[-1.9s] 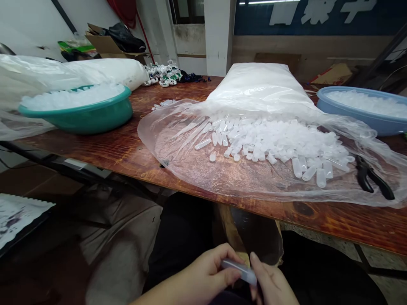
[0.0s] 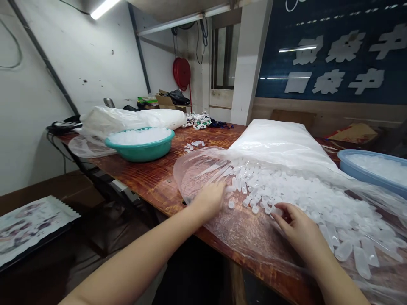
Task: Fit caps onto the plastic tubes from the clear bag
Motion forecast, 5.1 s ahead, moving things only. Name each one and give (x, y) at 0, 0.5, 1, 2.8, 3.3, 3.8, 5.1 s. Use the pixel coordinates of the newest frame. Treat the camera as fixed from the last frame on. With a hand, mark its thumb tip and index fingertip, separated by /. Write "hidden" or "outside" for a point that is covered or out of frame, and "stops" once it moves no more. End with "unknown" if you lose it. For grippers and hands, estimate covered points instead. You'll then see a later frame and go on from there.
small translucent cap: (278, 211) (282, 263) outside hidden hidden hidden hidden
small translucent cap: hidden hidden hidden hidden hidden (245, 206) (264, 194)
left hand: (226, 196)/(229, 194) outside outside (227, 228)/(233, 234) (237, 165)/(235, 163) (239, 172)/(236, 168) (259, 202)/(263, 199)

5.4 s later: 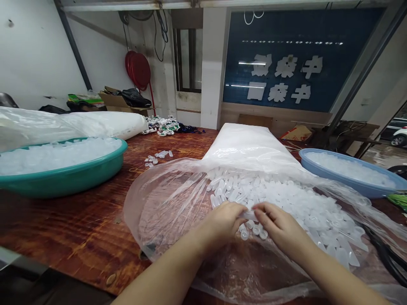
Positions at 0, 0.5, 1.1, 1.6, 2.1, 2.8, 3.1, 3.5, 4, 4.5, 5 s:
translucent plastic tube: hidden hidden hidden hidden hidden (209, 209) (237, 210) (229, 220) (231, 216) (238, 225) (236, 212)
translucent plastic tube: hidden hidden hidden hidden hidden (215, 201) (250, 209) (246, 223) (245, 217) (249, 221) (254, 215)
small translucent cap: hidden hidden hidden hidden hidden hidden (265, 212) (260, 225) (257, 218) (258, 220) (263, 210)
left hand: (243, 220)/(247, 214) (219, 200)/(223, 197) (232, 198)/(211, 196) (228, 209)/(217, 198) (226, 221)/(227, 206) (214, 210)/(213, 203) (250, 219)/(248, 215) (248, 234)/(248, 229) (242, 219)/(245, 213) (247, 224)/(248, 221) (264, 220)/(251, 229)
right hand: (254, 212)/(251, 221) (246, 217)/(245, 215) (247, 230)/(245, 229) (245, 231)/(241, 228) (251, 225)/(245, 219) (253, 223)/(247, 214) (267, 218)/(255, 204) (259, 227)/(256, 227) (257, 218)/(253, 227) (258, 211)/(253, 214) (263, 219)/(264, 207)

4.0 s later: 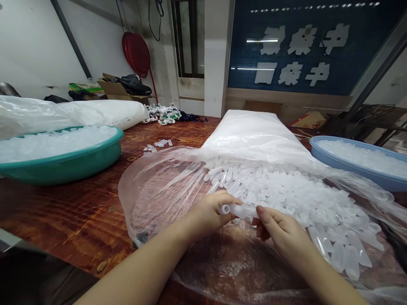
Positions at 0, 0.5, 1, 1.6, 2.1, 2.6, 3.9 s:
translucent plastic tube: (225, 209) (232, 219) (229, 207) (230, 211) (220, 198) (232, 204) (239, 215)
translucent plastic tube: (241, 211) (245, 215) (250, 210) (246, 216) hidden hidden hidden
small translucent cap: (254, 212) (255, 214) (261, 204) (258, 211) hidden hidden hidden
left hand: (237, 213)/(241, 207) (242, 219)/(244, 215) (260, 217)/(245, 225) (260, 226)/(241, 223) (234, 200)/(232, 195) (237, 208)/(234, 205) (234, 214)/(235, 213)
right hand: (254, 213)/(250, 222) (255, 206)/(250, 207) (260, 215)/(262, 202) (258, 218)/(256, 213) (257, 224)/(256, 222) (250, 218)/(243, 207) (250, 229)/(239, 221)

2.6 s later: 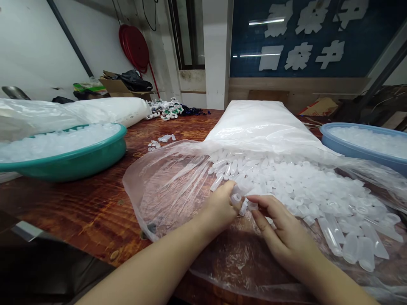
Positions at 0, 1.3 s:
translucent plastic tube: (237, 196) (245, 207)
left hand: (242, 200)/(239, 197) (239, 205)/(240, 205)
right hand: (256, 210)/(248, 199) (256, 220)/(245, 212)

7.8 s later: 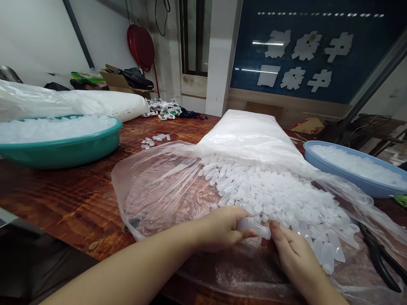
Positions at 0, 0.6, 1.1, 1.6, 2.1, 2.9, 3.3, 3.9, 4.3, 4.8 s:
translucent plastic tube: (250, 225) (243, 211) (250, 217) outside hidden hidden hidden hidden hidden hidden
small translucent cap: (266, 231) (253, 211) (260, 217) outside hidden hidden hidden hidden hidden hidden
translucent plastic tube: hidden hidden hidden hidden (252, 198) (251, 201) (258, 210) (255, 211) (257, 215) (258, 212)
small translucent cap: hidden hidden hidden hidden hidden (272, 204) (269, 212) (266, 214) (267, 217) (269, 213)
left hand: (255, 233)/(249, 232) (240, 217)/(248, 209) (233, 228)/(249, 212) outside (261, 211)/(251, 210) (251, 205)/(251, 197) (253, 214)/(260, 203) (257, 217)/(261, 216) (260, 219)/(261, 223) (256, 216)/(256, 214)
right hand: (268, 226)/(264, 241) (254, 201)/(252, 219) (260, 206)/(254, 217) (250, 225)/(250, 217) (254, 220)/(255, 214) (270, 210)/(271, 212) (268, 218)/(261, 208) (269, 219)/(260, 210) (267, 219)/(264, 218) (268, 206)/(262, 217)

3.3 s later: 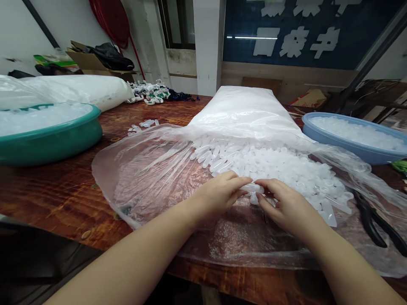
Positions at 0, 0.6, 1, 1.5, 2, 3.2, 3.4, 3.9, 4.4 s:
left hand: (244, 192)/(251, 181) (247, 195)/(252, 193) (249, 196)/(252, 200) (246, 194)/(247, 192) (246, 196)/(248, 190) unknown
right hand: (260, 194)/(253, 186) (259, 195)/(250, 187) (256, 196)/(254, 195) (258, 183)/(253, 194) (258, 186)/(252, 186) (256, 204)/(252, 199) (252, 208)/(251, 207) (261, 211)/(253, 210) (257, 215)/(249, 216)

